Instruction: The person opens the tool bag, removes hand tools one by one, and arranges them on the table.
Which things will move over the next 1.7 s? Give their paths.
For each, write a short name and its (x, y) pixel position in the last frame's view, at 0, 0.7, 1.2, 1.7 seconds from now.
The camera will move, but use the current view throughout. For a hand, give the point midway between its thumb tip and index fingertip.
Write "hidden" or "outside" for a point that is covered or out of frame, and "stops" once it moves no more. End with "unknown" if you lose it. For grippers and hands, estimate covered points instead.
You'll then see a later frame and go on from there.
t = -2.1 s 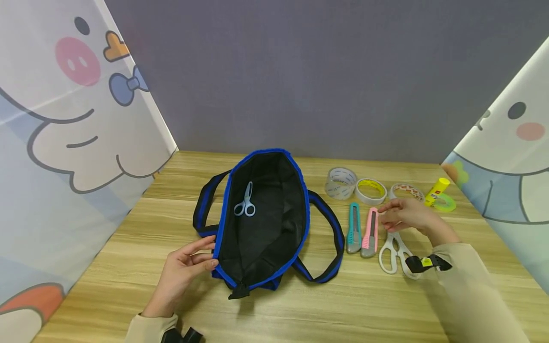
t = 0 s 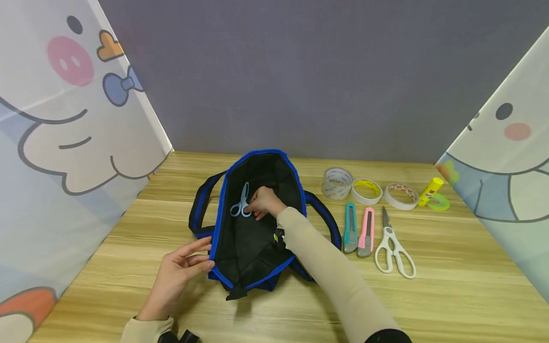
small light blue scissors: (243, 201) (247, 204) (259, 204) (282, 202)
right hand: (245, 212) (252, 212) (264, 209) (290, 206)

